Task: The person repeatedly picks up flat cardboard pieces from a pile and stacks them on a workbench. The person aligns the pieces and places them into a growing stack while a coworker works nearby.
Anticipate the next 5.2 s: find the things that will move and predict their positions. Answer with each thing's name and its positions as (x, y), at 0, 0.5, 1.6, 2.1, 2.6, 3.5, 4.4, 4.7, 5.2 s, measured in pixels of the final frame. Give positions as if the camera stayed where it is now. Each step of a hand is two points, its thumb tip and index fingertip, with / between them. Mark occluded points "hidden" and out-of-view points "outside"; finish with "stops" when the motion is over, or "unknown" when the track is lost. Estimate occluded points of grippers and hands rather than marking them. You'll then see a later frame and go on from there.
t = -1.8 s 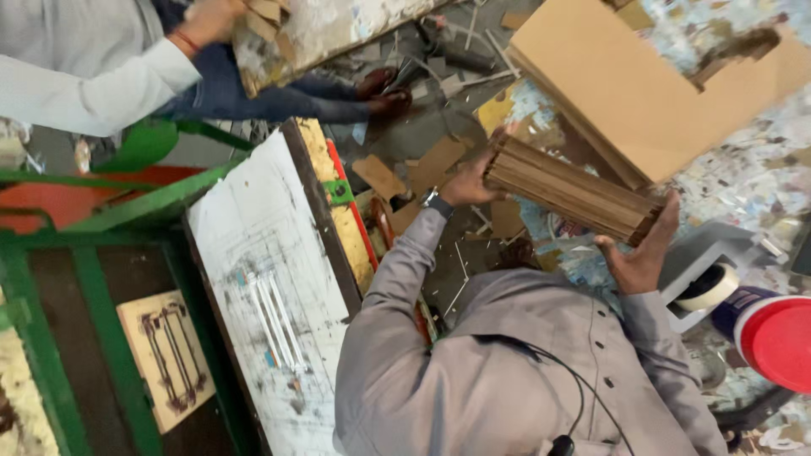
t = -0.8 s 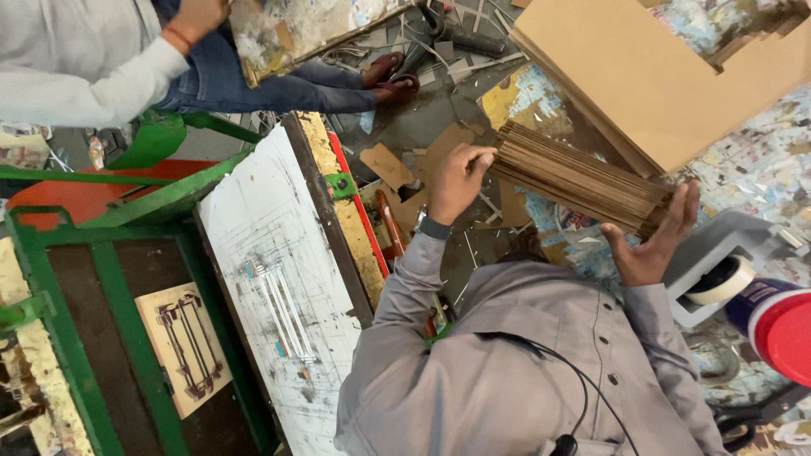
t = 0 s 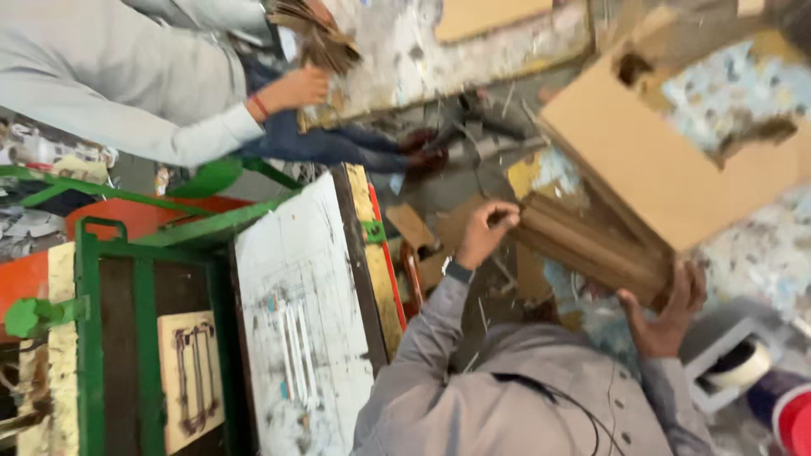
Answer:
stack of brown cardboard blanks: (593, 250) (586, 249) (585, 244) (587, 245) (594, 242) (601, 246) (587, 252) (574, 256) (576, 245)
left hand: (516, 213)/(515, 206) (515, 211)/(513, 204) (501, 207)/(497, 198) (502, 215)/(499, 208) (503, 214)/(501, 209) (506, 223)/(506, 222) (504, 222)/(506, 217) (489, 221)/(487, 219) (423, 185)/(426, 182)
right hand: (617, 288)/(679, 257) (616, 290)/(675, 259) (618, 283)/(675, 254) (619, 286)/(674, 256) (625, 281)/(682, 249) (625, 292)/(669, 268) (621, 286)/(662, 263) (621, 290)/(656, 262) (614, 285)/(645, 261)

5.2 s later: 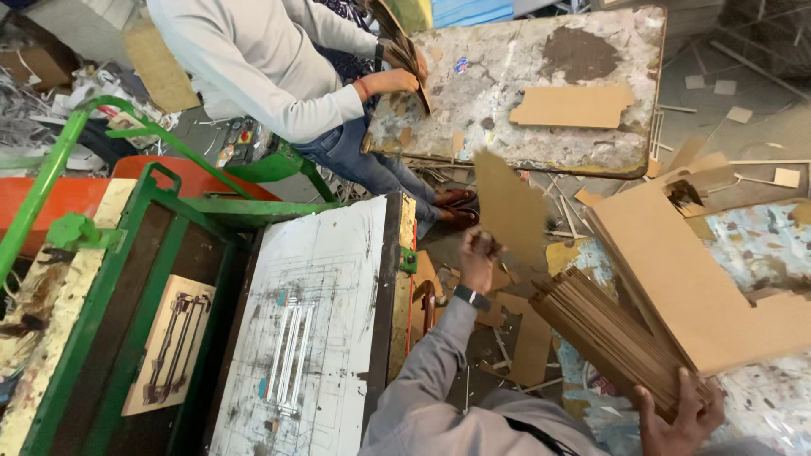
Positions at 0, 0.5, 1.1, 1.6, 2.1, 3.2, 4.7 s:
stack of brown cardboard blanks: (611, 339) (615, 349) (609, 343) (613, 360) (623, 332) (625, 335) (608, 345)
flat die-cut cardboard blank: (511, 213) (667, 208) (699, 287) stops
left hand: (485, 235)/(488, 233) (559, 238)/(563, 232) (627, 261)/(625, 236) (550, 289)/(552, 275) (541, 286)/(544, 276) (549, 285)/(554, 280) (549, 285)/(554, 283)
right hand: (640, 392)/(678, 377) (639, 400)/(681, 385) (643, 394)/(682, 377) (643, 391)/(689, 377) (647, 383)/(693, 368) (648, 388)/(693, 373) (635, 393)/(676, 379)

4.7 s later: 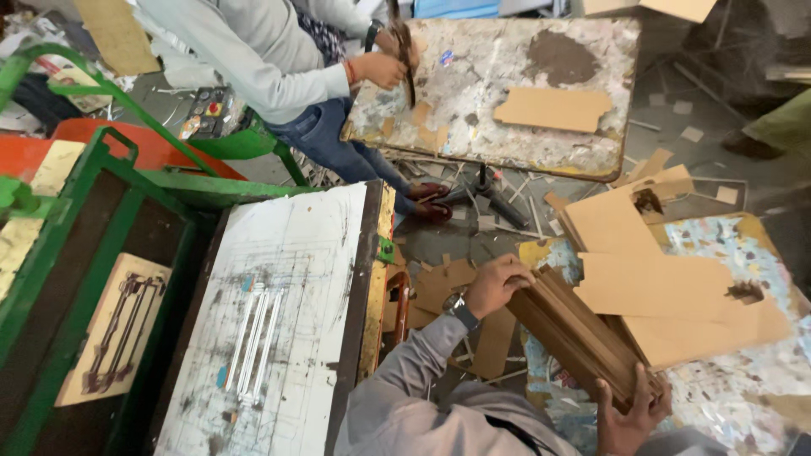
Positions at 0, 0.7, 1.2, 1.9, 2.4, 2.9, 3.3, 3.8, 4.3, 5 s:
stack of brown cardboard blanks: (580, 337) (592, 349) (586, 344) (591, 355) (579, 370) (641, 308) stops
flat die-cut cardboard blank: hidden hidden (619, 295) (634, 253) (656, 279) (666, 364) (666, 388) (691, 395) (809, 432) (665, 428)
flat die-cut cardboard blank: hidden hidden hidden hidden hidden hidden hidden hidden (617, 355) (642, 381)
left hand: (528, 278)/(533, 276) (520, 260)/(526, 258) (517, 244)/(523, 245) (530, 255)/(534, 254) (546, 275)/(548, 272) (556, 312)/(558, 310) (561, 336)/(565, 336) (573, 337)/(573, 339) (561, 296)/(564, 299) (726, 360)/(758, 357)
right hand: (602, 382)/(640, 369) (605, 387)/(642, 381) (607, 389)/(636, 377) (602, 380)/(639, 379) (605, 387)/(617, 387) (780, 434)/(779, 397) (768, 454)/(764, 431) outside outside (739, 374)/(725, 353)

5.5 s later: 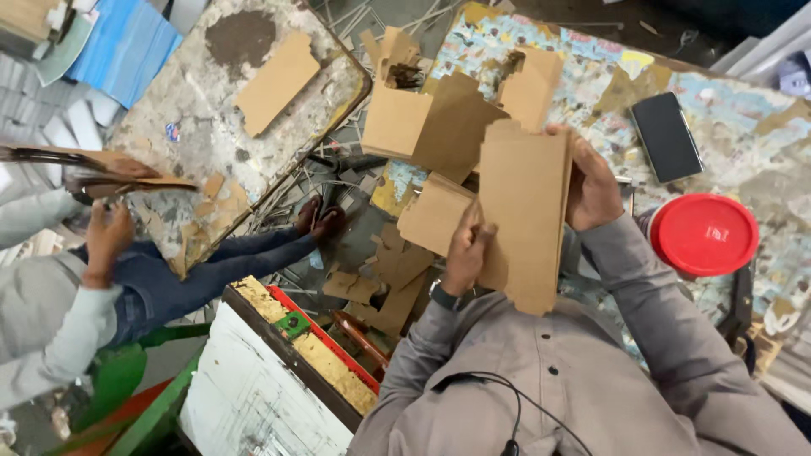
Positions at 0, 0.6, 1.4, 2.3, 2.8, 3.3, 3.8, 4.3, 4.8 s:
flat die-cut cardboard blank: (451, 124) (451, 124) (451, 124) (451, 124) (451, 124) (451, 124) (451, 124) (451, 124) (404, 169)
flat die-cut cardboard blank: (564, 209) hidden hidden (551, 270) (563, 256) hidden hidden hidden hidden
flat die-cut cardboard blank: (522, 215) (572, 167) (580, 168) (491, 231) (516, 213) (543, 190) (557, 204) (558, 201) (559, 229)
left hand: (492, 218)/(479, 186) (502, 235)/(480, 180) (499, 226)/(501, 202) (512, 154)/(523, 126) (506, 167)/(481, 119) (504, 268)/(477, 204) (503, 280)/(495, 242) (431, 181)/(383, 162) (419, 165)/(412, 154)
right hand: (584, 137)/(556, 123) (656, 103)/(624, 104) (665, 120)/(652, 112) (529, 139)/(506, 140) (574, 142)/(549, 134) (619, 118)/(602, 105) (604, 132)/(591, 119) (577, 120)/(567, 105) (577, 135)/(567, 116)

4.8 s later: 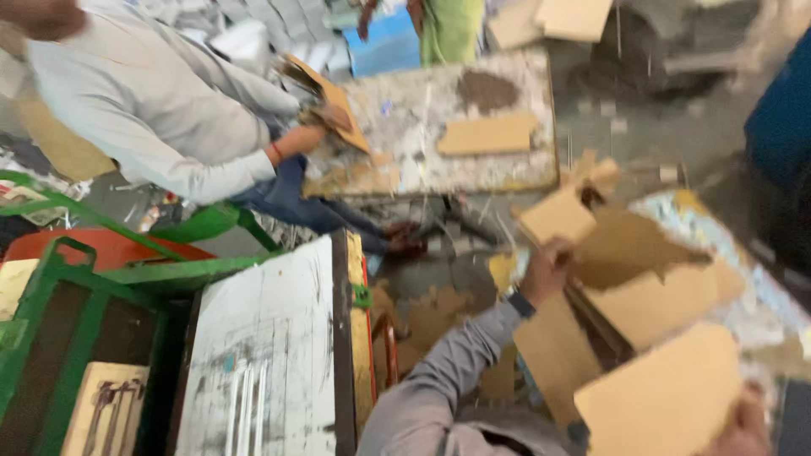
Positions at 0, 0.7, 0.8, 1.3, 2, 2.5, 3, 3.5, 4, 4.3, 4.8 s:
flat die-cut cardboard blank: (627, 248) (656, 268) (657, 328) (638, 375) (667, 367) (623, 331) (632, 313) (721, 329) (643, 334) (652, 346) (626, 351)
flat die-cut cardboard blank: (661, 395) (664, 378) hidden hidden hidden hidden hidden hidden hidden hidden hidden
left hand: (576, 253)/(577, 241) (600, 286)/(596, 256) (604, 315)/(610, 283) (642, 360)/(708, 382) (614, 368)/(618, 321) (588, 387)/(588, 364) (550, 328)/(542, 300) (556, 321)/(551, 275) (558, 300)/(547, 275) (575, 316)/(568, 281) (574, 304)/(572, 288)
right hand: (742, 327)/(737, 305) (744, 317)/(718, 298) (746, 317)/(721, 299) (710, 316)/(693, 289) (769, 336)/(732, 320) (681, 339)/(672, 331) (668, 328)/(670, 321) (668, 344)/(665, 331) (609, 345)/(609, 331) (610, 352)/(614, 337) (633, 366)/(636, 357)

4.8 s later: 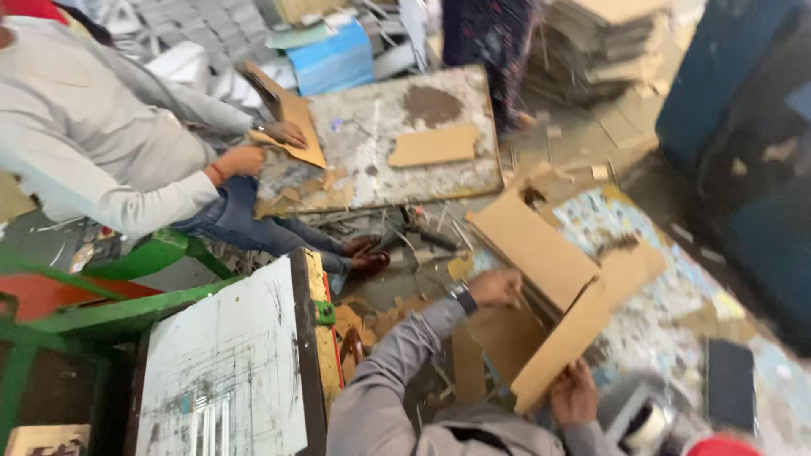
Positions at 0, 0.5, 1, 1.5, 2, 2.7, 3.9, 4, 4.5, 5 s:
stack of brown cardboard blanks: (508, 324) (508, 324) (508, 324) (508, 324) (508, 324) (508, 324) (508, 324) (508, 324) (526, 317) (519, 314)
flat die-cut cardboard blank: (564, 345) (613, 290) hidden hidden hidden hidden hidden hidden hidden hidden
flat die-cut cardboard blank: (507, 342) (542, 269) (571, 305) (596, 335) (585, 327) (538, 316) (576, 363) (584, 330) (530, 325) (516, 320)
left hand: (519, 304)/(517, 290) (479, 283)/(490, 283) (513, 328)/(514, 305) (525, 364)/(539, 318) (518, 368)/(521, 322) (500, 347)/(506, 344) (512, 301)/(481, 270) (481, 308)/(460, 285) (503, 328)/(495, 314) (499, 334)/(482, 314)
right hand: (570, 358)/(573, 350) (598, 332)/(600, 330) (627, 312)/(614, 296) (688, 324)/(664, 310) (664, 304)/(648, 283) (581, 307)/(570, 297) (595, 345)/(599, 324) (616, 329)/(615, 308) (550, 323)/(565, 295) (544, 316)/(558, 301)

